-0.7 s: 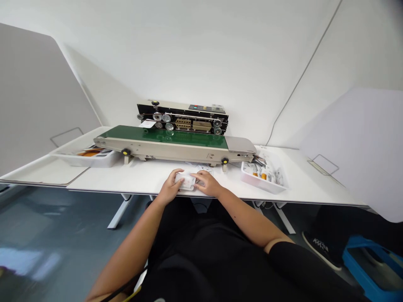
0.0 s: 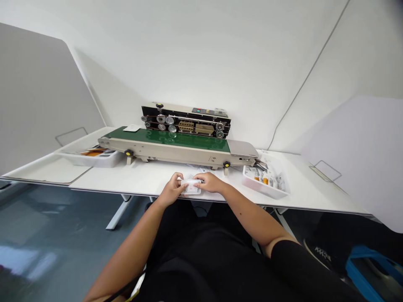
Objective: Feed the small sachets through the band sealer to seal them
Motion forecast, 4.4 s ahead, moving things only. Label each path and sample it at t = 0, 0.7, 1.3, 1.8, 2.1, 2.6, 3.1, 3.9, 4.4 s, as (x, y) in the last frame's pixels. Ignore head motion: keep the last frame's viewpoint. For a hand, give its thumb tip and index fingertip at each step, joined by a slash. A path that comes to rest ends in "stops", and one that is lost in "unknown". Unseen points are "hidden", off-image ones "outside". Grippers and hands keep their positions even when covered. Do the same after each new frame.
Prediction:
small white sachet: (191, 187) (230, 137) (205, 135) (179, 135) (179, 135) (179, 135) (179, 135) (179, 135) hidden
small white sachet: hidden (193, 183) (193, 183) (191, 186) (188, 193) (190, 190) (188, 185) (189, 183) (223, 136)
right hand: (195, 186)/(193, 183) (233, 139)/(233, 136) (216, 134)/(217, 133) (190, 204)/(188, 182) (192, 198)/(185, 193) (194, 183)/(191, 179) (195, 184)/(193, 177) (196, 181)/(193, 179) (223, 142)/(222, 140)

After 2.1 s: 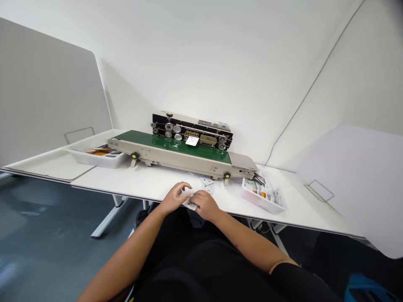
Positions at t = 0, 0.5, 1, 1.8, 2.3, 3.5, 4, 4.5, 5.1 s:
small white sachet: (189, 200) (191, 197) (190, 191) (192, 189) (227, 148) (206, 148) (190, 145) (181, 158) (193, 191)
left hand: (190, 193)/(191, 189) (191, 192)/(192, 186) (188, 186)/(189, 180) (189, 186)/(185, 182) (190, 189)/(187, 183) (190, 192)/(190, 190) (190, 194)/(190, 193) (177, 180)/(177, 174) (187, 186)/(185, 181)
right hand: (192, 205)/(186, 200) (196, 190)/(193, 186) (197, 191)/(195, 184) (198, 188)/(195, 186) (227, 153)/(225, 151) (215, 149)/(216, 145) (187, 149)/(192, 147) (186, 158)/(180, 158) (196, 191)/(194, 186)

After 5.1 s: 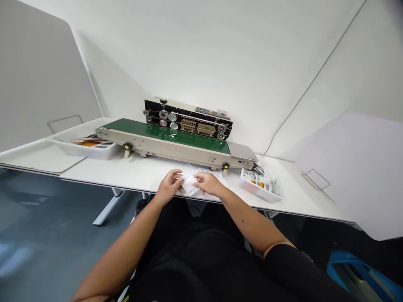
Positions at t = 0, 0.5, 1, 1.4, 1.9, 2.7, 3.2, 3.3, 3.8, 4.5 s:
small white sachet: (190, 185) (235, 135) (215, 134) (202, 130) (202, 130) (202, 130) (202, 130) (202, 130) (202, 130) hidden
small white sachet: (205, 179) (205, 179) (205, 179) (200, 179) (205, 173) (197, 181) (198, 183) (198, 183) (194, 173) (233, 134)
left hand: (184, 178)/(182, 173) (185, 180)/(184, 176) (186, 182)/(186, 179) (187, 182)/(187, 180) (187, 182)/(187, 180) (189, 183)/(188, 181) (189, 183)/(187, 182) (188, 183)/(186, 182) (190, 183)/(187, 182) (189, 185)/(188, 185)
right hand: (193, 183)/(191, 178) (236, 138)/(237, 136) (222, 135)/(223, 135) (196, 182)/(199, 171) (205, 175)/(201, 176) (201, 179)/(199, 174) (200, 181)/(202, 177) (200, 181)/(203, 177) (194, 177)/(195, 178) (232, 138)/(235, 137)

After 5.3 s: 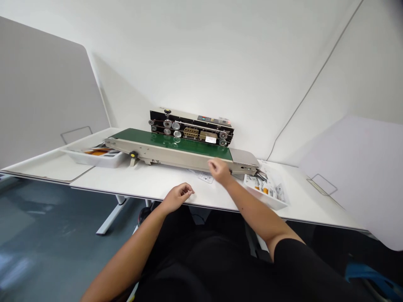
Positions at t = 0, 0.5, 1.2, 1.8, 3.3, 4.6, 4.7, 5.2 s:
small white sachet: (207, 179) (201, 179) (203, 191) (204, 194) (219, 141) (185, 131) stops
small white sachet: hidden hidden hidden hidden (196, 171) hidden hidden (189, 177)
left hand: (192, 192)/(192, 193) (193, 191)/(192, 193) (194, 195)/(193, 179) (194, 191)/(188, 190) (192, 191)/(191, 190) (191, 192)/(191, 192) (192, 192)/(191, 192) (191, 189)/(190, 188)
right hand: (211, 164)/(208, 163) (198, 185)/(197, 178) (209, 191)/(208, 190) (205, 187)/(204, 188) (223, 143)/(224, 141) (193, 186)/(189, 178) (191, 187)/(193, 175) (191, 188)/(190, 178)

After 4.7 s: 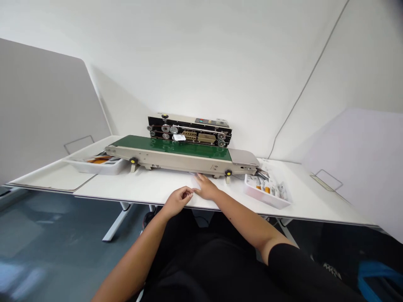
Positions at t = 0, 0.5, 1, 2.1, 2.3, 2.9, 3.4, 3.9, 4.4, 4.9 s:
small white sachet: hidden (190, 180) (194, 188) (198, 190) (198, 190) (203, 165) (225, 143) (217, 146) (189, 147) (189, 147)
left hand: (192, 195)/(192, 195) (191, 193)/(191, 191) (191, 193)/(191, 191) (191, 190)/(189, 185) (190, 188)/(188, 187) (191, 193)/(190, 190) (189, 195)/(190, 192) (190, 195)/(191, 193) stops
right hand: (193, 190)/(193, 178) (192, 191)/(190, 181) (189, 194)/(187, 186) (197, 182)/(199, 182) (199, 181)/(200, 181) (207, 167)/(206, 167) (230, 144)/(233, 143) (226, 145)/(230, 145) (197, 195)/(194, 184) (197, 184)/(197, 176)

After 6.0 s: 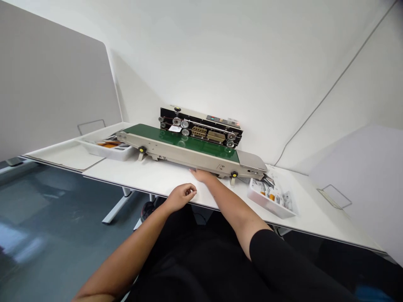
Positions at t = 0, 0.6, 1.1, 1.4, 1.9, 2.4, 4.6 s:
left hand: (196, 193)/(196, 194) (196, 195)/(195, 198) (195, 228)/(204, 212) unknown
right hand: (188, 170)/(193, 168) (194, 183)/(190, 182) (273, 188)/(277, 184) (271, 191)/(275, 188) (268, 193)/(275, 187) (264, 196)/(267, 193) (268, 193)/(261, 191)

